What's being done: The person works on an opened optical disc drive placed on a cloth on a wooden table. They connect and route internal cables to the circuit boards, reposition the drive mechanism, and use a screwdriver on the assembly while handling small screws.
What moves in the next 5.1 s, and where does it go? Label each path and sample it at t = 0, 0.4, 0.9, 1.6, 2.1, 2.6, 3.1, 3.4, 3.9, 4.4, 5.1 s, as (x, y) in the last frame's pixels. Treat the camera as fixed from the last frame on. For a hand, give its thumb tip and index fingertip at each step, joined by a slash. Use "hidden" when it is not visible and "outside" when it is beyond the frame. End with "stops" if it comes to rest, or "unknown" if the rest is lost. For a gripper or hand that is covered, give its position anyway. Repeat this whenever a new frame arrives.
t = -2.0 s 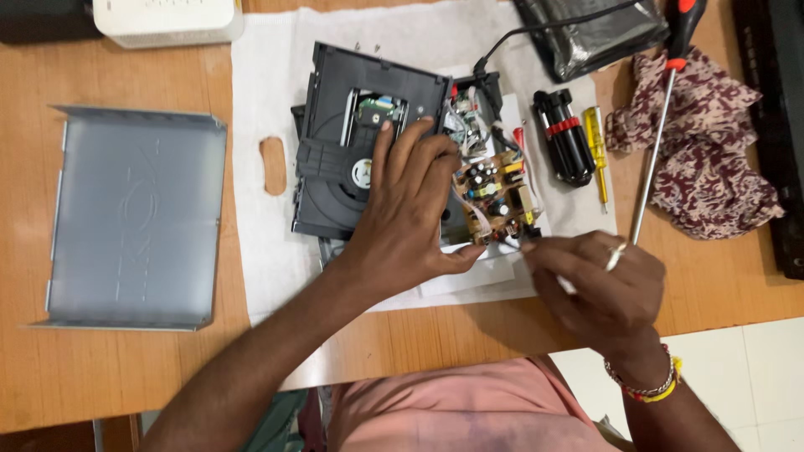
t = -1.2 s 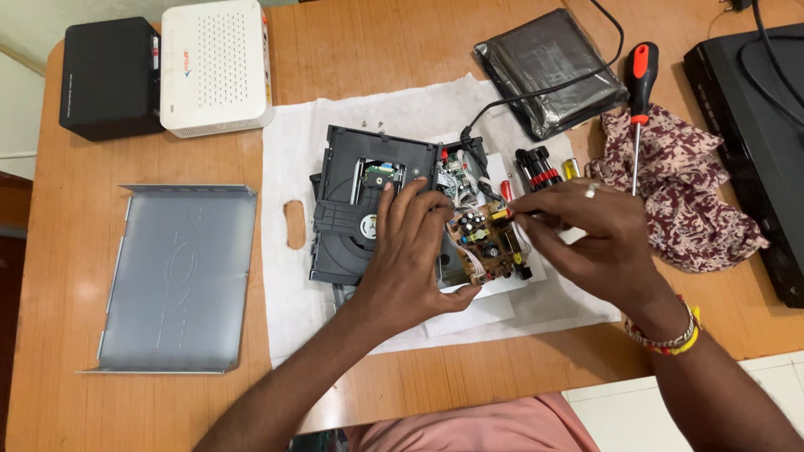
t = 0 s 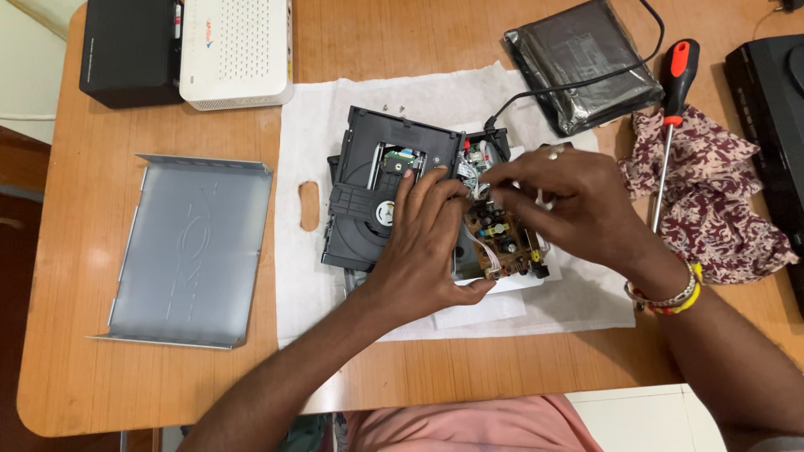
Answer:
black disc drive mechanism: (389, 192) (389, 190) (387, 193) (391, 196) (398, 202) (396, 191) (397, 201) (393, 200) (394, 182) (392, 178) (402, 143)
open disc player chassis: (442, 229) (442, 227) (441, 229) (446, 228) (454, 235) (450, 228) (448, 239) (448, 233) (434, 221) (430, 216) (420, 205)
brown power circuit board: (505, 240) (504, 239) (503, 239) (511, 237) (518, 239) (524, 237) (523, 253) (513, 249) (513, 249) (513, 249) (438, 275)
small black brush: (489, 191) (514, 189) (524, 191) (552, 179) (600, 171) (590, 204) (593, 198) hidden hidden hidden hidden
black power cord: (603, 78) (603, 78) (603, 78) (603, 78) (603, 78) (603, 78) (603, 78) (603, 78) (603, 78) (603, 78) (627, 101)
left hand: (490, 286)/(467, 207) (489, 286)/(469, 204) (486, 283)/(468, 206) (489, 284)/(471, 206) (494, 286)/(476, 213) (502, 283)/(473, 214) (501, 299)/(472, 227) (503, 309)/(474, 226) (448, 297)/(456, 266) (441, 303)/(450, 269) (362, 266)/(378, 252)
right hand: (498, 198)/(489, 177) (517, 191)/(508, 174) (541, 186)/(539, 164) (571, 167)/(565, 146) (604, 162)/(588, 134) (571, 214)/(556, 208) (569, 205)/(555, 191) (512, 138)/(504, 120) (477, 130)/(464, 108) (478, 140)/(463, 124) (494, 172)/(496, 160)

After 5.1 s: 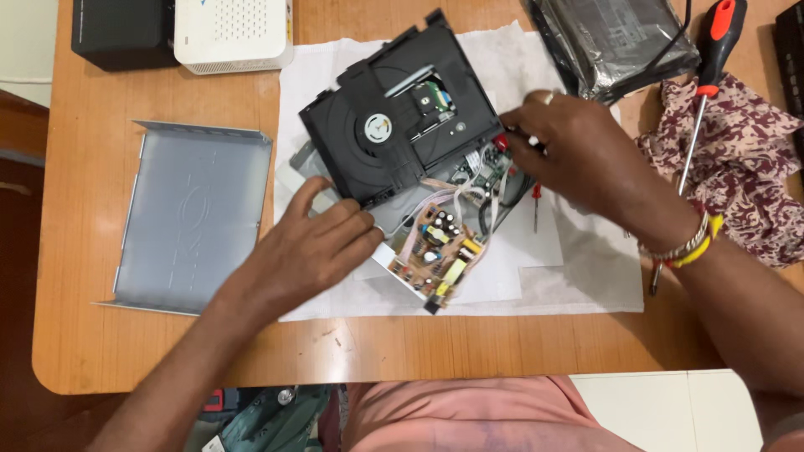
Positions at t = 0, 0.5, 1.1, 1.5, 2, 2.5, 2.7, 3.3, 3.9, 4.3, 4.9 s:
black disc drive mechanism: (402, 113) (415, 120) (413, 125) (427, 126) (416, 111) (405, 113) (408, 110) (410, 116) (394, 122) stops
brown power circuit board: (435, 257) (392, 257) (394, 264) stops
small black brush: hidden hidden (558, 146) (540, 107) (534, 81) (515, 66) (515, 66) (507, 70) (549, 80) hidden hidden
black power cord: (660, 56) (621, 96) (645, 59) stops
left hand: (359, 245)/(376, 231) (326, 224)/(348, 218) (344, 166)/(345, 140) (350, 101)/(340, 96) (335, 85)/(322, 79) (329, 92)/(317, 105) (332, 96)/(320, 103) (371, 117)/(355, 91) (462, 192)/(470, 180) (454, 204)/(474, 192) (458, 207)/(466, 200)
right hand: (507, 145)/(510, 132) (504, 189)/(504, 171) (515, 153)/(519, 132) (501, 123)/(507, 109) (494, 97)/(497, 84) (476, 87)/(476, 81) (476, 82)/(474, 73) (470, 87)/(465, 75) (522, 81)/(512, 68) (580, 128)/(549, 134) (548, 163)/(525, 154)

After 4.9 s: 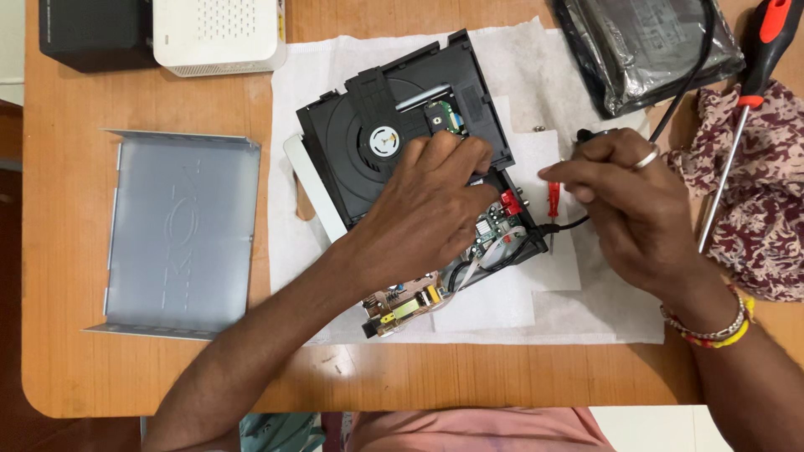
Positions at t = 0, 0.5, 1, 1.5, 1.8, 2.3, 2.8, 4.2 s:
left hand: (470, 220)/(479, 213) (477, 202)/(487, 197) (472, 254)/(459, 242) (452, 241)/(457, 239) (447, 237)/(455, 238) (452, 234)/(461, 233) (439, 242)/(454, 230) (453, 265)/(438, 255)
right hand: (574, 177)/(548, 168) (564, 194)/(535, 183) (530, 220)/(509, 202) (534, 219)/(510, 201) (534, 218)/(514, 202) (514, 227)/(510, 210) (513, 250)/(489, 231) (502, 264)/(476, 249)

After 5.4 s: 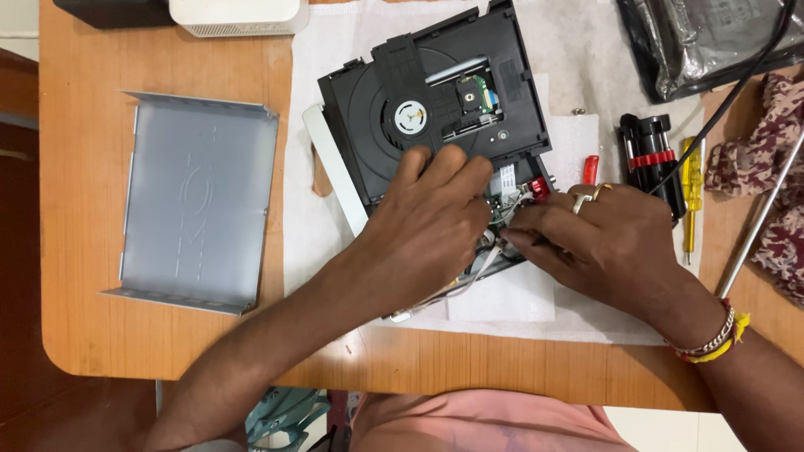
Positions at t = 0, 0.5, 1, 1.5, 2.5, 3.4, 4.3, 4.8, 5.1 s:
open disc player chassis: (440, 192) (438, 189) (439, 187) (440, 190) (444, 188) (437, 187) (435, 185) (441, 177) (443, 176)
small black brush: hidden hidden hidden hidden hidden (558, 212) (546, 220) (521, 216) (527, 208)
left hand: (471, 229)/(460, 234) (472, 221)/(471, 214) (466, 237)/(460, 227) (475, 238)/(477, 219) (484, 234)/(493, 213) (495, 191)/(519, 190) (499, 165)/(548, 119) (507, 158)/(545, 100) (502, 155)/(545, 100)
right hand: (513, 236)/(523, 222) (527, 241)/(500, 237) (521, 250)/(499, 243) (531, 221)/(523, 202) (573, 201)/(551, 184) (565, 221)/(564, 206) (571, 226)/(560, 221) (547, 216)/(535, 214) (553, 219)/(544, 212)

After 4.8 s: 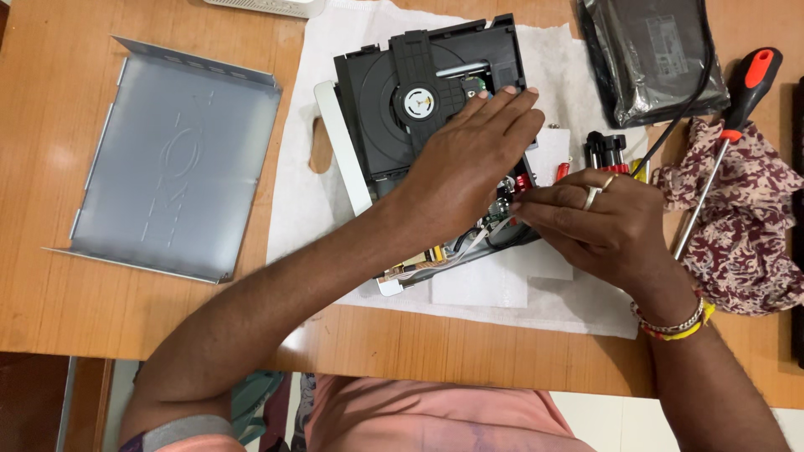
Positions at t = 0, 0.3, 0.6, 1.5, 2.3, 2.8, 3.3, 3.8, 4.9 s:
small black brush: (509, 211) (513, 205) (515, 203) (545, 174) (576, 171) (537, 183) (533, 162) (523, 181) (512, 205)
left hand: (491, 165)/(531, 116) (487, 162)/(530, 116) (489, 166)/(531, 115) (487, 158)/(531, 117) (487, 200)/(480, 204) (497, 187)/(495, 181) (491, 202)/(476, 204) (485, 203)/(473, 208) (471, 180)/(502, 169)
right hand: (530, 212)/(523, 208) (534, 216)/(530, 207) (536, 210)/(535, 206) (562, 177)/(559, 168) (589, 169)/(588, 164) (545, 193)/(544, 180) (544, 167)/(543, 154) (536, 190)/(533, 175) (524, 214)/(519, 203)

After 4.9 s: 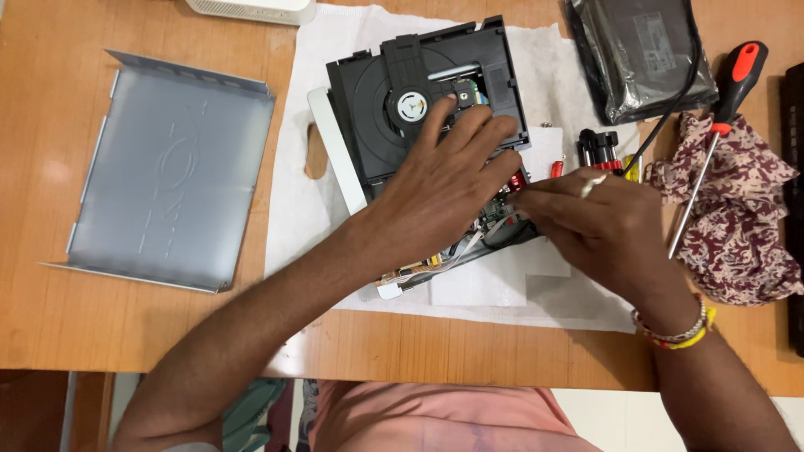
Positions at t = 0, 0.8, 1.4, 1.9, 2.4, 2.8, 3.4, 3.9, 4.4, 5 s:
black disc drive mechanism: (426, 102) (443, 94) (439, 96) (439, 94) (441, 98) (440, 99) (441, 100) (444, 100) stops
small black brush: (513, 201) (512, 211) (510, 197) (507, 206) (513, 214) (493, 214) (514, 219) (517, 223) (514, 223) (522, 221)
left hand: (471, 176)/(502, 164) (477, 209)/(487, 187) (462, 207)/(485, 208) (466, 206)/(481, 221) (468, 213)/(466, 228) (464, 214)/(465, 230) (476, 227)/(472, 226) (480, 259)/(485, 247) stops
right hand: (525, 209)/(519, 198) (525, 215)/(521, 205) (527, 207)/(523, 198) (523, 214)/(518, 204) (521, 214)/(519, 207) (507, 220)/(502, 203) (528, 218)/(524, 210) (529, 224)/(524, 213) (526, 224)/(520, 212) (536, 220)/(531, 209)

